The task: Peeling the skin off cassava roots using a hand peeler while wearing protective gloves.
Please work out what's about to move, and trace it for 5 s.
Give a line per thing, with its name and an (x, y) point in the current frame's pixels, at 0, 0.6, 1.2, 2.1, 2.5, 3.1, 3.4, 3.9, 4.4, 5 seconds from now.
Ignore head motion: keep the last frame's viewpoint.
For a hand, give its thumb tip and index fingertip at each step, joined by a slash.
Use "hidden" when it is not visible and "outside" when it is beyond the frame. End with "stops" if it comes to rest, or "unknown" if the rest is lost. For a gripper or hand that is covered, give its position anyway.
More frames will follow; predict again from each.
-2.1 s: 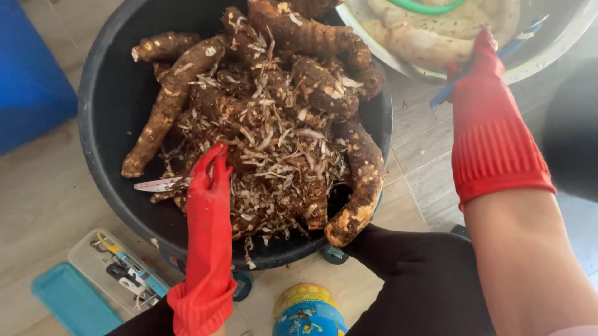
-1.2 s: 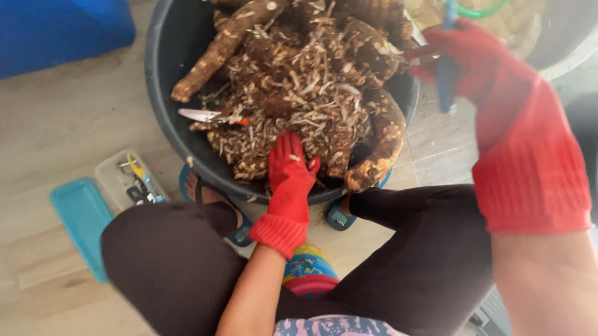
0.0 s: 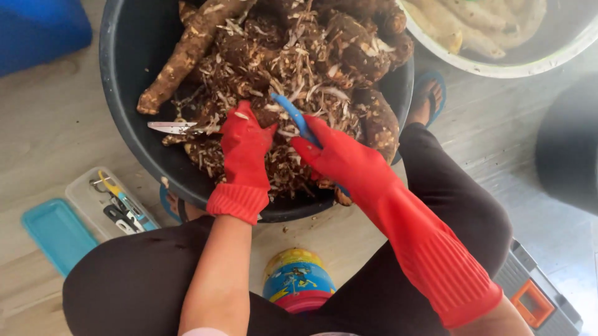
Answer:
blue hand peeler: (297, 119) (323, 128) (317, 114) (300, 158) (285, 161) (262, 204) (258, 175) (263, 172) (262, 209) (268, 175)
short brown cassava root: (267, 108) (276, 133) (284, 141) (286, 181) (277, 186) (262, 180) (261, 183) (257, 189) (252, 189) (258, 184)
left hand: (273, 128)/(251, 110) (275, 157)/(250, 157) (286, 179)/(251, 144) (291, 183)/(291, 183) (268, 169)/(281, 172) (242, 179)/(257, 192) (246, 175)/(262, 181) (239, 183)/(255, 189) (227, 185)/(246, 191) (234, 182)/(250, 186)
right hand: (296, 144)/(305, 120) (313, 137)/(316, 131) (313, 139)/(317, 131) (304, 174)/(303, 168) (291, 177)/(291, 169) (278, 219)/(280, 203) (275, 196)/(284, 187) (273, 191)/(281, 177) (270, 234)/(275, 222) (276, 201)/(288, 191)

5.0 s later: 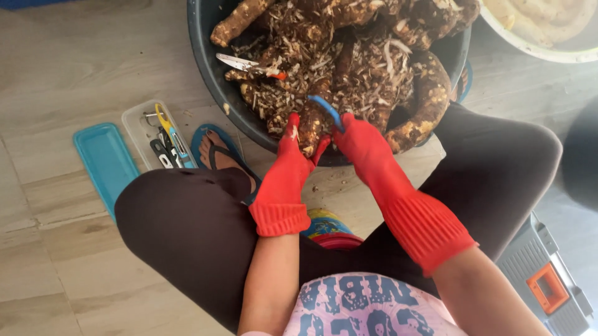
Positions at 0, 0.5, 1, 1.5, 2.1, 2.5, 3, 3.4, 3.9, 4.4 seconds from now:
blue hand peeler: (328, 111) (311, 117) (328, 95) (321, 102) (324, 102) (323, 97) (326, 88) (300, 124) (299, 104) (296, 96)
short brown cassava root: (313, 123) (314, 122) (317, 125) (310, 126) (311, 126) (311, 122) (311, 116) (307, 113) (303, 100) (300, 94)
left hand: (295, 114)/(302, 127) (300, 116)/(317, 136) (296, 121)/(292, 127) (295, 114)/(291, 121) (293, 117)/(288, 120) (276, 109)/(286, 122) (304, 121)/(289, 117) (306, 132)/(283, 122) (303, 117)/(289, 103) (279, 91)/(281, 85)
right hand: (332, 136)/(343, 131) (326, 138)/(335, 132) (337, 119)/(345, 113) (329, 125)/(337, 117) (330, 111)/(343, 117) (332, 101)/(342, 109) (336, 105)/(340, 105) (316, 145)/(324, 139) (307, 131)/(314, 124) (308, 103)/(309, 116)

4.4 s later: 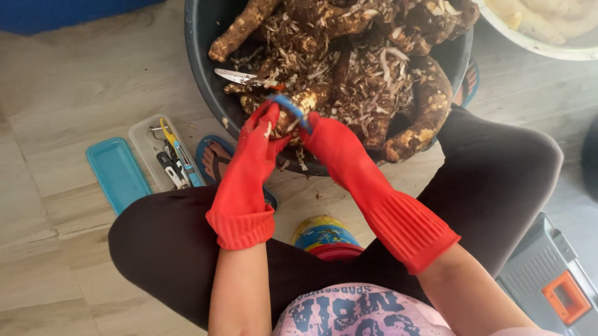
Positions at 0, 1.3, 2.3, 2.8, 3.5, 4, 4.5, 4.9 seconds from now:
blue hand peeler: (292, 110) (306, 107) (290, 119) (307, 103) (299, 99) (305, 102) (310, 100) (311, 100)
left hand: (275, 107)/(277, 100) (263, 111)/(267, 94) (263, 113)/(260, 109) (264, 109)/(259, 102) (287, 112)/(276, 103) (289, 117)/(279, 102) (298, 112)/(284, 97) (301, 120)/(288, 103)
right hand: (304, 117)/(307, 128) (297, 133)/(304, 137) (286, 146)/(299, 147) (305, 126)/(317, 131) (315, 122)/(318, 128) (306, 127)/(315, 133) (309, 126)/(318, 131) (312, 125)/(323, 131)

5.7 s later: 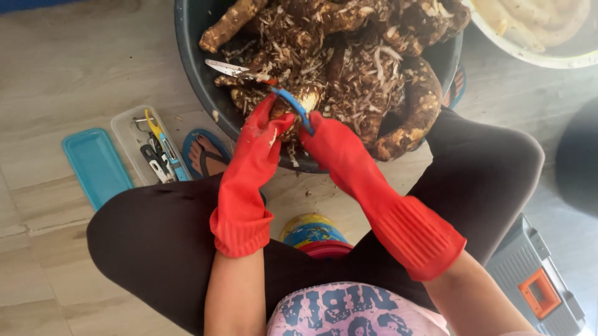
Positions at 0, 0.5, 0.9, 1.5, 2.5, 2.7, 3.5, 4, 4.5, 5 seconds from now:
blue hand peeler: (295, 106) (280, 124) (301, 99) (284, 109) (290, 107) (281, 124) (291, 107) (288, 97) (310, 95) (289, 102)
short brown cassava root: (295, 105) (294, 104) (294, 101) (292, 102) (291, 108) (290, 111) (300, 112) (285, 114) (289, 116) (286, 120)
left hand: (294, 123)/(285, 101) (265, 117)/(273, 95) (282, 96)/(274, 88) (271, 98)/(272, 94) (272, 106)/(277, 100) (261, 112)/(273, 96) (277, 114)/(278, 108) (268, 107)/(268, 108) (262, 117)/(261, 107) (265, 111)/(266, 105)
right hand: (295, 139)/(310, 137) (282, 153)/(294, 153) (292, 126)/(300, 132) (287, 141)/(299, 134) (301, 126)/(312, 124) (299, 129)/(312, 131) (295, 130)/(311, 126) (295, 116)/(304, 117) (316, 114)/(325, 111) (302, 123)/(307, 117)

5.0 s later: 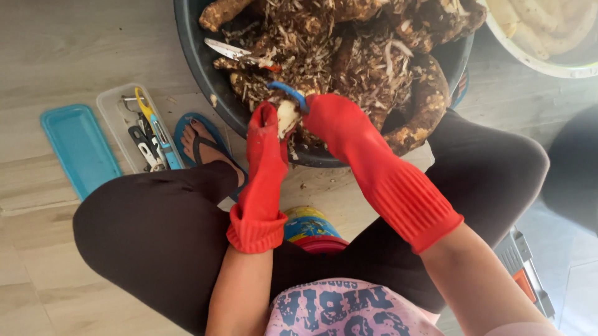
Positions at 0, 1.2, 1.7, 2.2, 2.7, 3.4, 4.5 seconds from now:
blue hand peeler: (291, 93) (321, 88) (304, 96) (300, 104) (308, 104) (303, 102) (318, 85)
short brown cassava root: (289, 113) (292, 106) (289, 108) (294, 107) (293, 107) (292, 105) (299, 104)
left hand: (267, 102)/(268, 95) (279, 99)/(271, 99) (296, 113)/(271, 105) (301, 112)/(274, 99) (302, 112)/(274, 103) (296, 110)/(271, 104) (315, 113)/(283, 94)
right hand: (304, 117)/(309, 110) (318, 112)/(322, 114) (307, 119)/(312, 116) (304, 130)/(312, 126) (304, 131)/(312, 132) (300, 131)/(308, 130) (322, 112)/(326, 114)

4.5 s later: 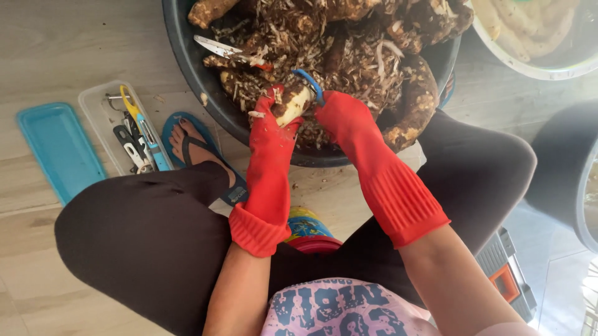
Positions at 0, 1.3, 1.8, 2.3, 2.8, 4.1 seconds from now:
blue hand peeler: (312, 84) (291, 109) (285, 120) (287, 116) (288, 118) (300, 94)
short brown cassava root: (292, 103) (295, 101) (299, 97) (301, 99) (309, 99) (295, 112)
left hand: (308, 112)/(276, 92) (298, 120)/(284, 95) (297, 136)/(270, 111) (293, 148)/(285, 112) (313, 113)/(304, 104) (322, 129)/(295, 105)
right hand: (315, 111)/(319, 113) (288, 142)/(302, 137) (287, 151)/(298, 153) (295, 146)/(310, 143) (301, 154)/(313, 151) (319, 123)/(328, 115)

